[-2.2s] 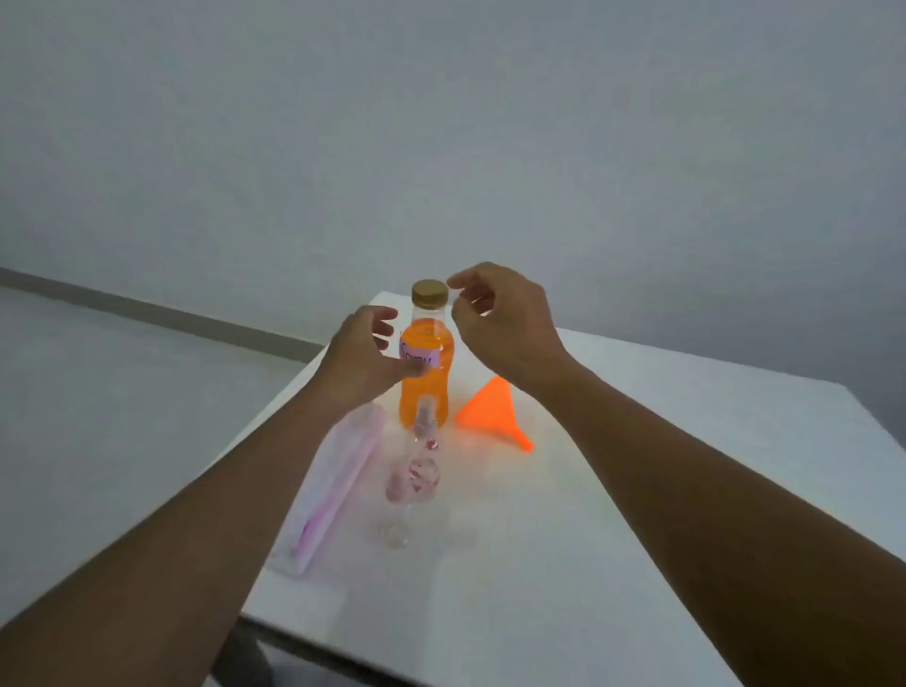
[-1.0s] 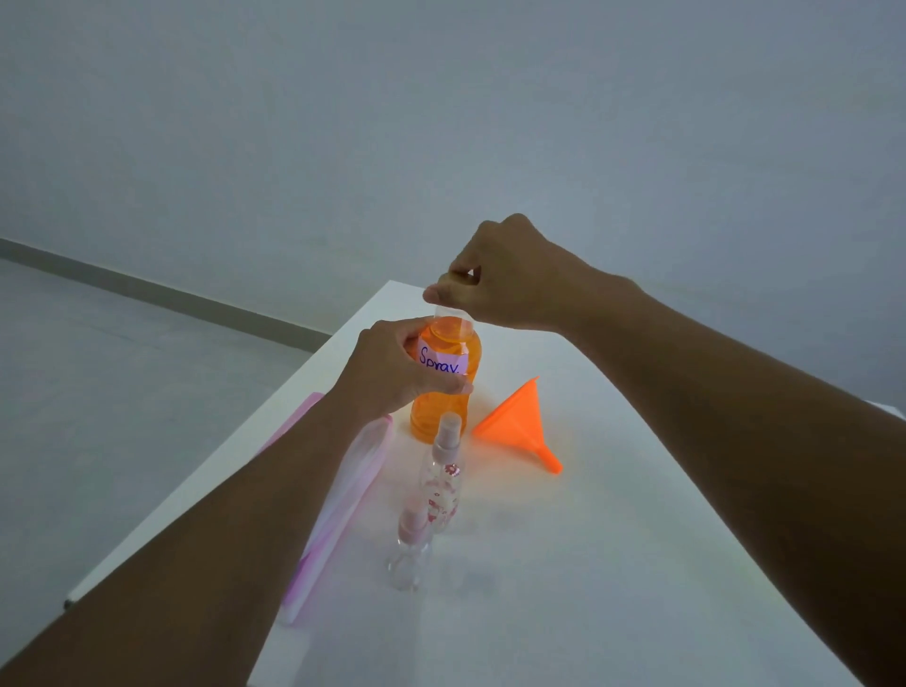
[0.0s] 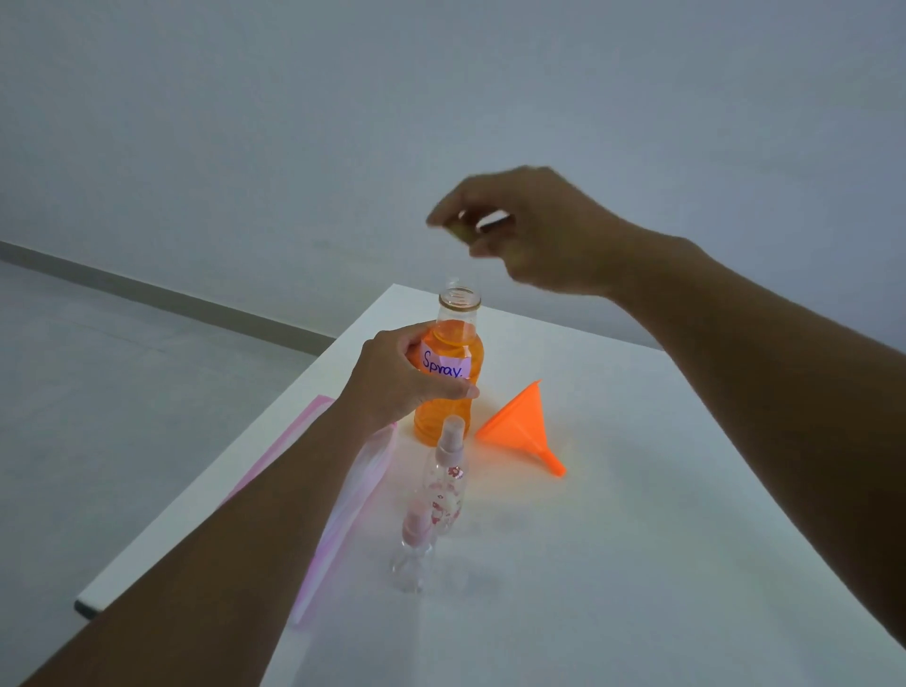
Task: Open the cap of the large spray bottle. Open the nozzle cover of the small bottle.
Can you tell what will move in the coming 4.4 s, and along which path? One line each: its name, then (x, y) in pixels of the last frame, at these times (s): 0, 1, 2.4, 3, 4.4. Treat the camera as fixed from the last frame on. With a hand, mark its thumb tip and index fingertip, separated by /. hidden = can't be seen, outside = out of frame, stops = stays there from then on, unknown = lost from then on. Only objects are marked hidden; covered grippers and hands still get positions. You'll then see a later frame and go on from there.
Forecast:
gold bottle cap: (463, 229) (519, 486) stops
small clear bottle with red pattern: (446, 492) (446, 492) (739, 586) (739, 612) outside
white spray nozzle: (452, 435) (452, 435) (868, 547) (848, 590) outside
left hand: (479, 386)/(456, 345) (401, 401)/(404, 357) (818, 633)/(794, 583) (807, 660)/(781, 612) outside
right hand: (492, 249)/(436, 223) (520, 489)/(519, 472) (885, 599)/(865, 472) (843, 618)/(837, 539) outside

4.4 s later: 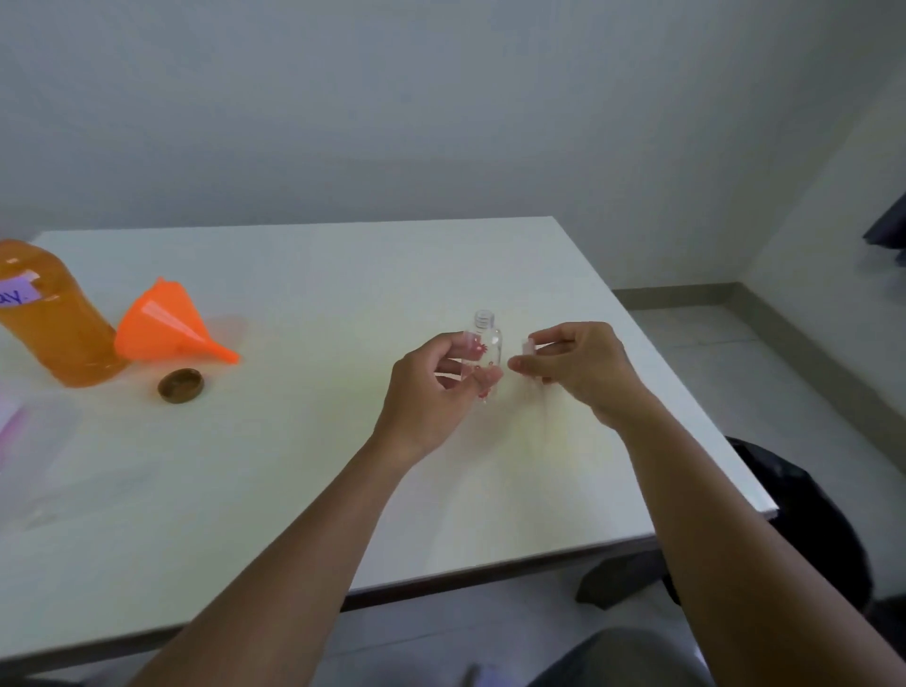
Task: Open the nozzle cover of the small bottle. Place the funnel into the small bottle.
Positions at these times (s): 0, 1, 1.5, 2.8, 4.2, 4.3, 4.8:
small clear bottle with red pattern: (481, 354) (498, 370) stops
white spray nozzle: (531, 354) (521, 375) hidden hidden hidden hidden hidden
small plain clear bottle: (10, 499) (10, 499) hidden (312, 416) (312, 440) (308, 444) (299, 433)
pink spray nozzle: outside outside hidden (351, 373) (359, 373) (358, 376) (344, 346)
left hand: (496, 368)/(478, 343) (457, 420)/(441, 379) (41, 496)/outside (324, 432)/(314, 389) (317, 429)/(336, 413) (317, 432)/(333, 415) (285, 410)/(336, 443)
right hand: (509, 364)/(532, 343) (564, 379)/(562, 359) (255, 490)/(275, 427) (339, 386)/(351, 378) (331, 402)/(378, 311) (315, 401)/(372, 324) (327, 368)/(323, 314)

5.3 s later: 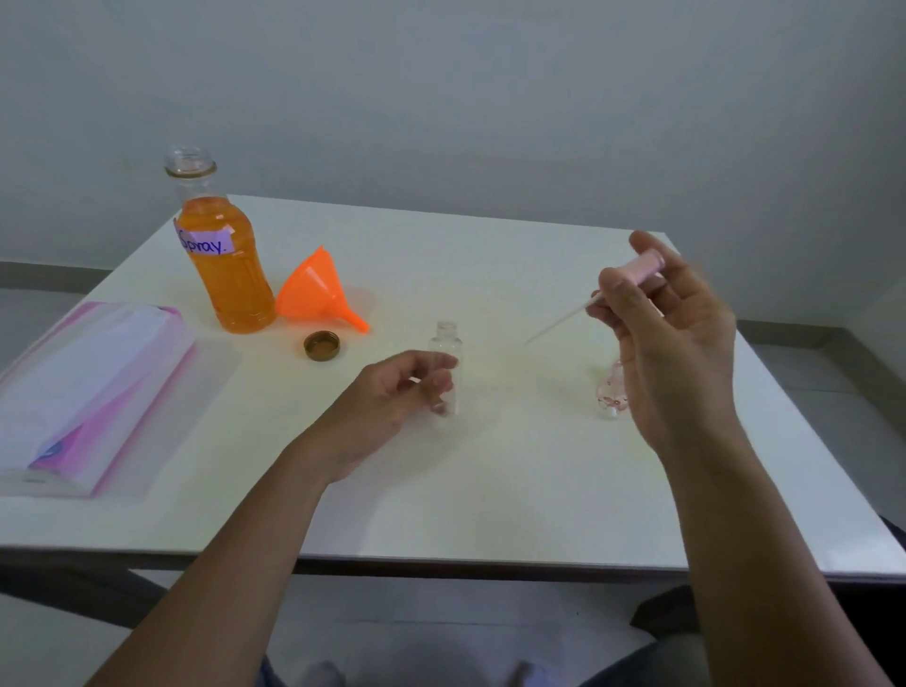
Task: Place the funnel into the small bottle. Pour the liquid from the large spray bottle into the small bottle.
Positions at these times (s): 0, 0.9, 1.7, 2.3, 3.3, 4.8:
large glass bottle labeled Spray: (222, 252) (222, 252) (222, 252) (222, 252) (222, 237) (363, 301)
orange plastic funnel: (316, 292) (316, 292) (316, 292) (316, 292) (344, 231) (491, 305)
small plain clear bottle: (444, 371) (477, 378) (473, 388) stops
pink spray nozzle: (637, 271) (509, 373) (496, 383) stops
left hand: (449, 373)/(455, 370) (485, 408)/(468, 359) (463, 419)/(456, 365) (200, 290)/(168, 244) (263, 249)/(208, 217) (399, 329)/(354, 260)
right hand: (599, 283)/(626, 243) (503, 372)/(526, 352) (513, 402)/(532, 375) (340, 360)/(332, 336) (298, 250)/(380, 186) (478, 356)/(529, 266)

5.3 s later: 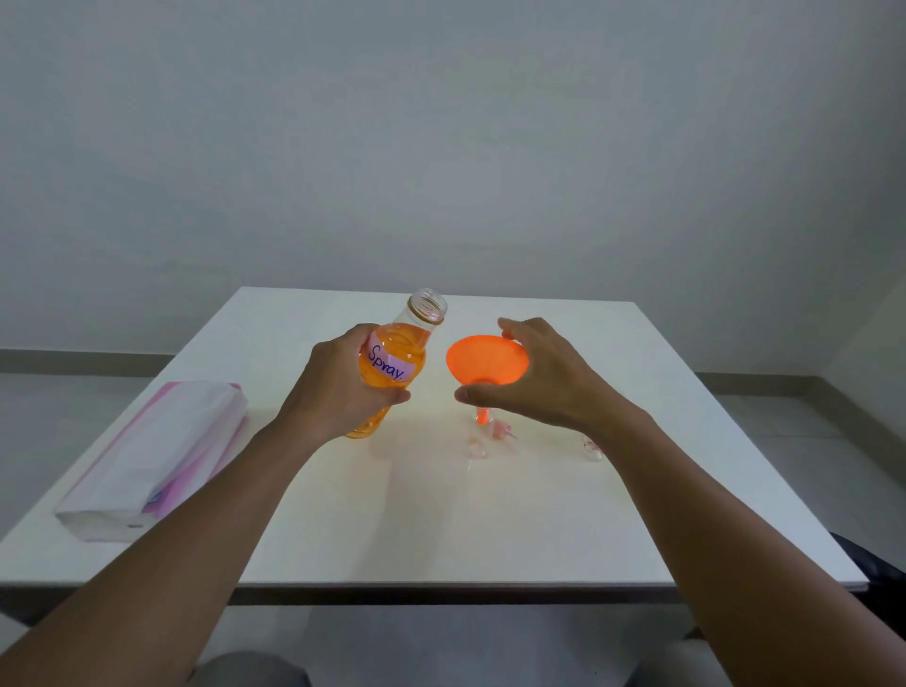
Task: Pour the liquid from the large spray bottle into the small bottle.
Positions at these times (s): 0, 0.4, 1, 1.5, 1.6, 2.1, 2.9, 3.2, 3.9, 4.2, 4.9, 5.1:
large glass bottle labeled Spray: (391, 364) (392, 350) (396, 342) (398, 341) (398, 340) (397, 333) (395, 331) (395, 331) (394, 340) (391, 346) stops
left hand: (412, 391)/(385, 331) (403, 387)/(390, 310) (394, 377)/(401, 300) (396, 374)/(396, 305) (395, 373)/(399, 305) (387, 356)/(401, 293) (382, 350)/(403, 287) (383, 352)/(403, 289) (388, 375)/(393, 302) (396, 388)/(387, 310) stops
right hand: (463, 391)/(501, 319) (467, 396)/(504, 323) (475, 401)/(508, 327) (477, 398)/(513, 328) (479, 397)/(510, 330) (480, 393)/(510, 326) (479, 395)/(509, 327) (480, 393)/(510, 325) (479, 395)/(508, 325) (479, 391)/(508, 321) (480, 390)/(510, 319) (485, 385)/(513, 313)

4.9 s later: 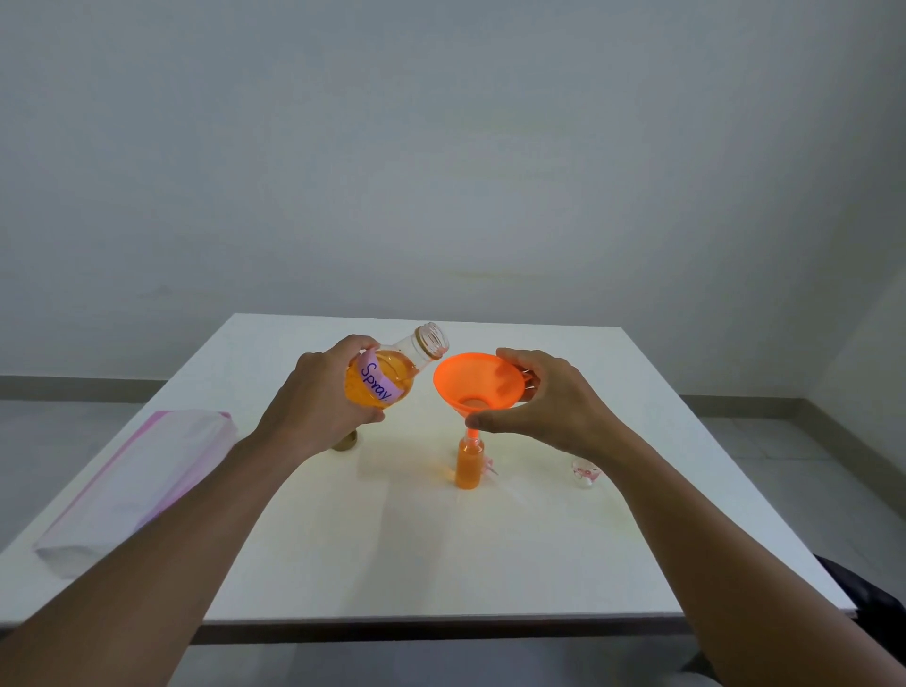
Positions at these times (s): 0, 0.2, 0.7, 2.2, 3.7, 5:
large glass bottle labeled Spray: (378, 378) (379, 376) (450, 343) (525, 352) (527, 341) (524, 337)
orange plastic funnel: (477, 387) (480, 384) (608, 344) (619, 381) stops
left hand: (389, 416)/(372, 343) (392, 414)/(373, 341) (466, 383)/(447, 309) (517, 380)/(528, 316) (512, 352)/(539, 304) (507, 347)/(538, 302)
right hand: (469, 419)/(499, 348) (473, 414)/(501, 342) (603, 374)/(617, 320) (620, 413)/(634, 346) stops

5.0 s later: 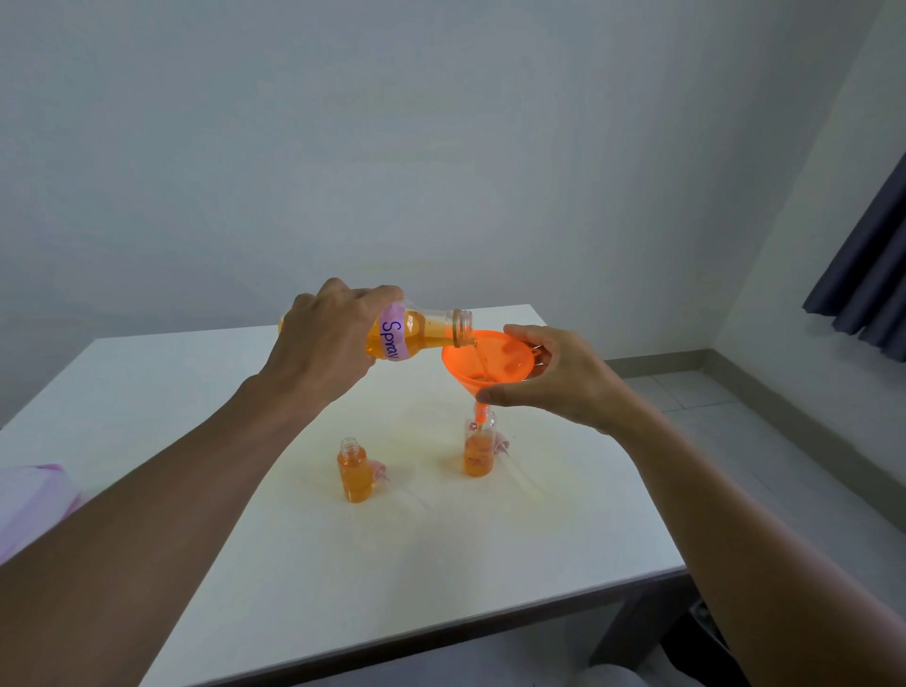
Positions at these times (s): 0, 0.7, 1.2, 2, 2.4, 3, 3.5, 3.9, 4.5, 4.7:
large glass bottle labeled Spray: (385, 333) (384, 331) (383, 332) (382, 330) (383, 337) (374, 345) (323, 347) (214, 359) (103, 395) (109, 392)
orange plastic funnel: (487, 364) (488, 364) (486, 364) (485, 363) (486, 362) (484, 360) (484, 352) (430, 294) (214, 391) (212, 407)
left hand: (369, 347)/(394, 293) (367, 350)/(392, 295) (366, 347)/(391, 292) (359, 343)/(388, 293) (372, 359)/(389, 295) (376, 380)/(370, 303) (343, 386)/(313, 310) (251, 387)/(201, 321) (141, 404)/(80, 367) (146, 401)/(87, 366)
right hand: (479, 401)/(505, 326) (480, 399)/(504, 325) (478, 399)/(503, 326) (479, 398)/(503, 325) (479, 395)/(503, 323) (478, 393)/(505, 319) (472, 383)/(505, 312) (402, 320)/(459, 256) (190, 404)/(245, 376) (181, 405)/(232, 370)

